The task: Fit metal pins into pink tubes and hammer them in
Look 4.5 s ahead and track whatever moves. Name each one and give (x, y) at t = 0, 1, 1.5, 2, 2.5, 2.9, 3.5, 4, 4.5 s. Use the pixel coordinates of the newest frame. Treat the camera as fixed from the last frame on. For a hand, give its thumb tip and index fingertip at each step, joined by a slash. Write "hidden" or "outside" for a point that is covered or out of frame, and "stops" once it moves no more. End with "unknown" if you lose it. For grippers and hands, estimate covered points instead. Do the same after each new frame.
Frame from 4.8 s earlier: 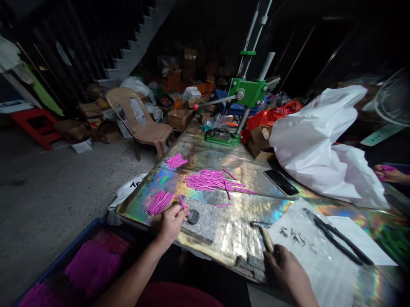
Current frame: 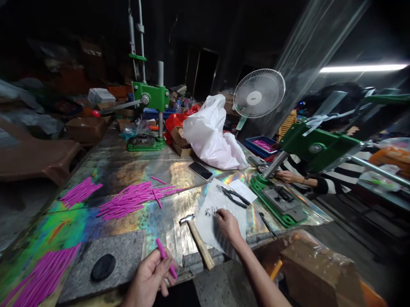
wooden-handled hammer: (198, 240) (198, 240) (198, 240) (198, 240) (198, 240) (192, 237) (196, 233) stops
pink tube: (166, 258) (162, 259) (143, 261) (143, 265) (140, 267) (87, 265) (73, 274) (72, 273) (91, 266)
small metal pin: hidden (206, 226) (166, 277) (161, 279) hidden hidden hidden hidden hidden
left hand: (173, 258)/(173, 263) (170, 260)/(171, 264) (151, 262)/(155, 262) (152, 265)/(156, 266) (150, 265)/(153, 269) (101, 262)/(103, 263) (82, 274)/(86, 275) (81, 275)/(88, 275) (90, 274)/(99, 275)
right hand: (215, 212)/(215, 214) (209, 228)/(207, 232) (169, 271)/(173, 265) (163, 277)/(168, 271) (160, 274)/(166, 262) (192, 241)/(195, 240) (197, 244)/(200, 238) (196, 244)/(200, 238) (194, 240)/(197, 243)

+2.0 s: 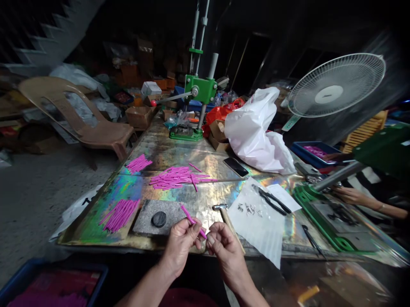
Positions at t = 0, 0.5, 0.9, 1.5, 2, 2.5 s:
pink tube: (193, 222) (192, 223) (157, 209) (145, 212) (144, 212) (155, 212)
left hand: (202, 223)/(202, 227) (201, 223)/(200, 228) (166, 210)/(165, 211) (150, 214)/(152, 216) (149, 215)/(152, 217) (154, 216)/(159, 220)
right hand: (209, 235)/(211, 234) (206, 233)/(208, 228) (227, 222)/(228, 223) (227, 228)/(229, 225) (227, 228)/(230, 225) (228, 222)/(230, 227)

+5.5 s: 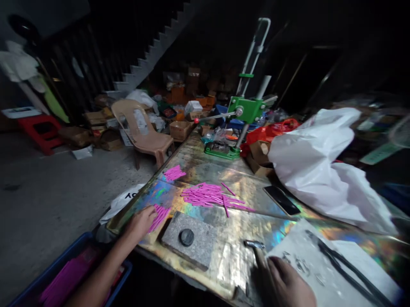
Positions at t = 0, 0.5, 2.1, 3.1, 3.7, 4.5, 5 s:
wooden-handled hammer: hidden (270, 265) (270, 265) (270, 265) (270, 265) (270, 265) (262, 263)
pink tube: (225, 206) (227, 201) (252, 276) (231, 254) (230, 257) (224, 252) (178, 223)

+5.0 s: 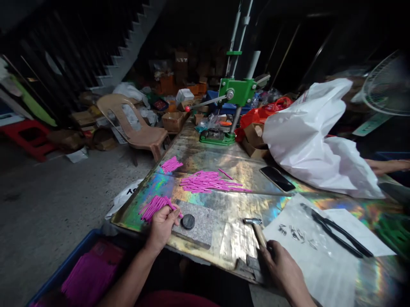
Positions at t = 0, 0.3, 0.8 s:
left hand: (179, 210)/(179, 212) (181, 214)/(182, 216) (182, 216)/(184, 219)

